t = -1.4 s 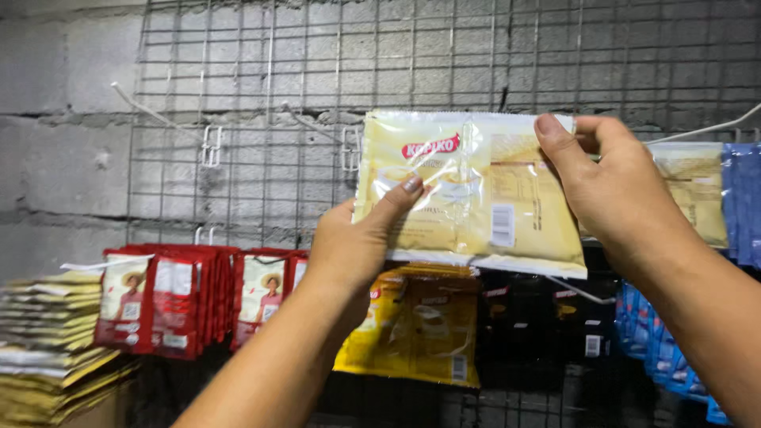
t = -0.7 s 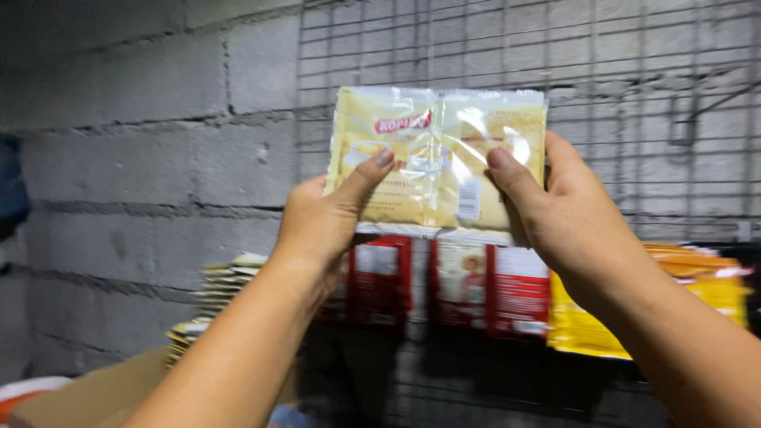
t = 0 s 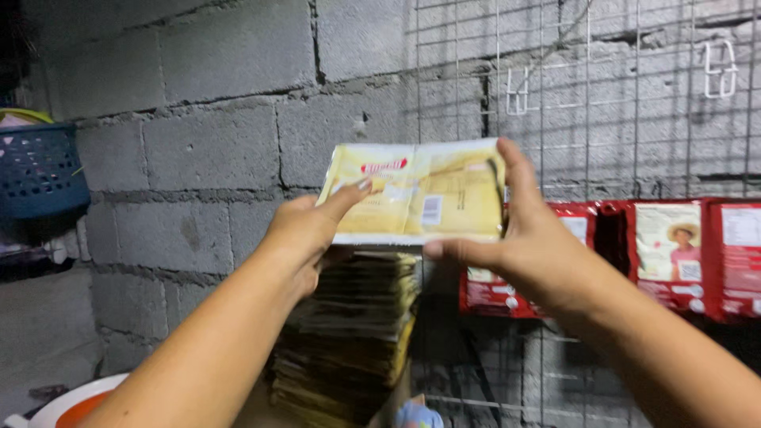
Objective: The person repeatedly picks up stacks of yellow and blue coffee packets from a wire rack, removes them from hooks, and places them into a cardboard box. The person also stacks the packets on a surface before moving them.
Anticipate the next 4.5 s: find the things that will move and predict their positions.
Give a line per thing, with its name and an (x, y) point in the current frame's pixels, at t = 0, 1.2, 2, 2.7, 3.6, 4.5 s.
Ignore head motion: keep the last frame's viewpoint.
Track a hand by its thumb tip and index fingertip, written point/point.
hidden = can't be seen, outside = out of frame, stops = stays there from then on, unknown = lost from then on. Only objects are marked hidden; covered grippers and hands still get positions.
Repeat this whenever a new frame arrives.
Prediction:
bunch of cream Kopiko coffee packets: (414, 194) (354, 225) (350, 225) (348, 228) stops
left hand: (365, 186)/(367, 203) (328, 221)/(325, 235) (333, 216)/(318, 230) (330, 227)/(312, 233) (301, 233)/(306, 252) (332, 297)/(325, 286)
right hand: (436, 254)/(502, 150) (357, 237)/(384, 217) (366, 234)/(378, 215) (375, 232)/(404, 209) (389, 262)/(415, 242) (376, 294)/(401, 274)

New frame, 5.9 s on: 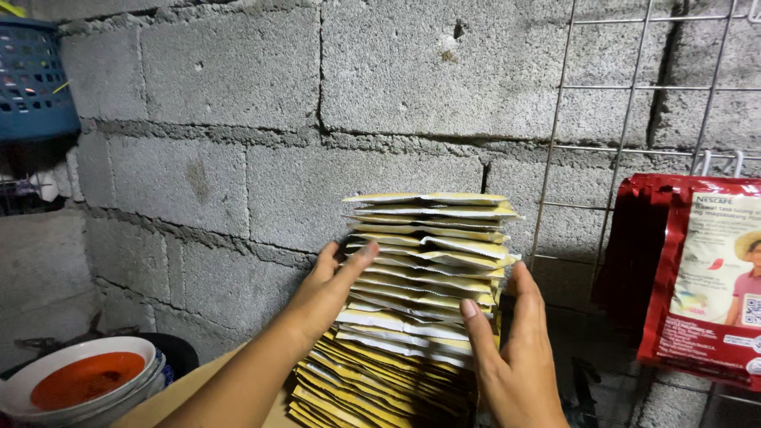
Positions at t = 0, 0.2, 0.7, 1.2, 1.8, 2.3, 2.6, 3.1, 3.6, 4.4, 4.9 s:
left hand: (373, 252)/(339, 244) (365, 233)/(330, 230) (486, 178)/(461, 154) unknown
right hand: (470, 308)/(522, 267) (476, 308)/(526, 265) (593, 267)/(618, 203) unknown

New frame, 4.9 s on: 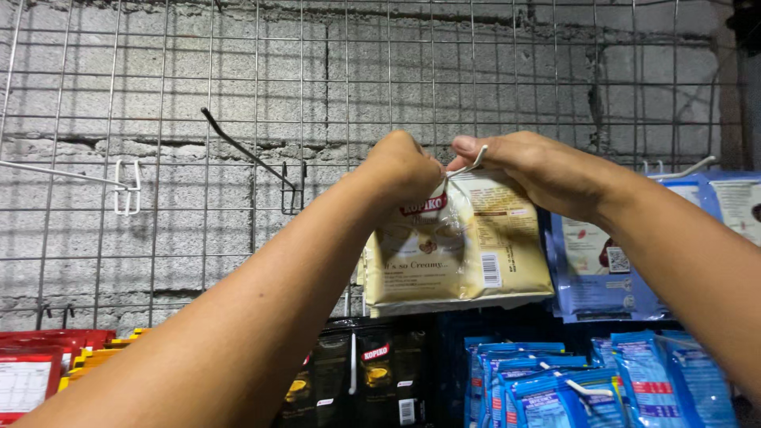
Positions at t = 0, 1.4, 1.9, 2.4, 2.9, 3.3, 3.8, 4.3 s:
bunch of cream Kopiko coffee packets: (458, 241) (475, 252) (491, 251) (489, 247) (483, 254) (465, 255) (436, 248) (385, 239)
left hand: (438, 169)/(424, 173) (457, 155)/(444, 160) (467, 149)/(453, 156) (476, 152)/(470, 157) (472, 170)/(468, 166) (440, 180)/(373, 104) (370, 266)/(375, 256) (311, 265)/(322, 241)
right hand: (465, 142)/(447, 180) (466, 158)/(470, 176) (467, 154)/(483, 170) (480, 152)/(488, 163) (477, 164)/(487, 172) (470, 169)/(478, 180) (446, 166)/(448, 178) (429, 158)/(479, 148)

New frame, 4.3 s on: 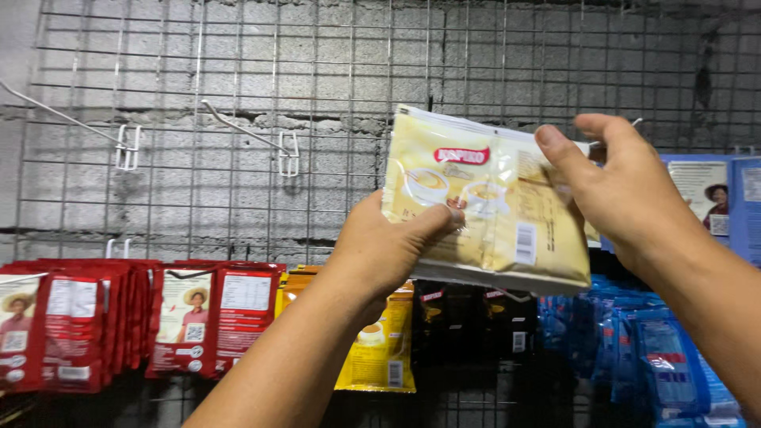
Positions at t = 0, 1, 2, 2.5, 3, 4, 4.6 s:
bunch of cream Kopiko coffee packets: (487, 200) (277, 260) (29, 265) (20, 280) (54, 262) (78, 270) (77, 273)
left hand: (457, 211)/(453, 196) (48, 301)/(53, 279) outside outside outside outside outside
right hand: (543, 133)/(580, 125) (166, 267)/(207, 256) outside outside outside outside outside

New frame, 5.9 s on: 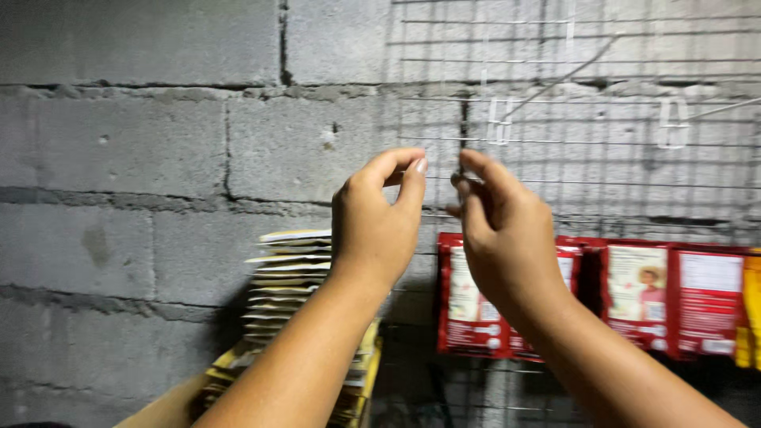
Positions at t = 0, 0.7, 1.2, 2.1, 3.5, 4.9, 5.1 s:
left hand: (422, 164)/(419, 154) outside outside outside outside outside outside
right hand: (467, 194)/(464, 162) outside outside outside outside outside outside

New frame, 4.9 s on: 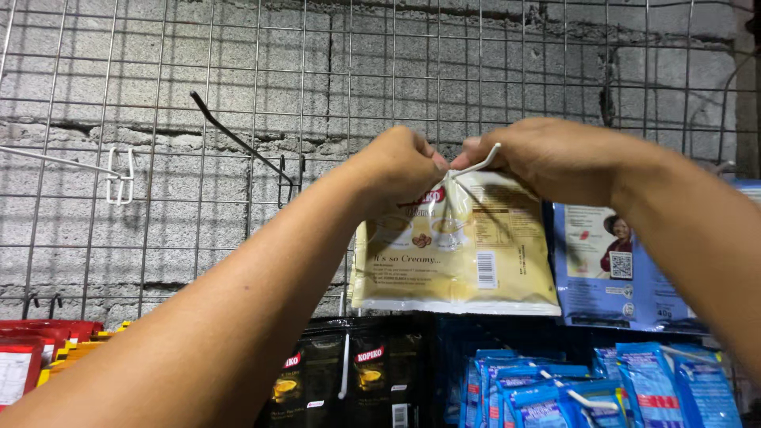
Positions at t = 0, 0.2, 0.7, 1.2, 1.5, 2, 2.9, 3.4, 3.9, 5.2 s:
bunch of cream Kopiko coffee packets: (457, 244) (461, 245) (459, 243) (469, 249) (477, 252) (453, 252) (443, 267) (377, 262) (294, 274) outside
left hand: (447, 162)/(434, 170) (451, 164)/(446, 174) (446, 157)/(447, 165) (461, 156)/(452, 167) (479, 157)/(458, 168) (459, 150)/(439, 167) (416, 171)/(348, 89) (209, 329)/(277, 238) (68, 377)/(149, 295) unknown
right hand: (468, 146)/(451, 174) (492, 140)/(465, 168) (480, 129)/(465, 170) (490, 148)/(479, 168) (487, 151)/(482, 172) (466, 150)/(469, 178) (436, 159)/(444, 180) (366, 157)/(367, 173) (276, 171)/(292, 179) outside

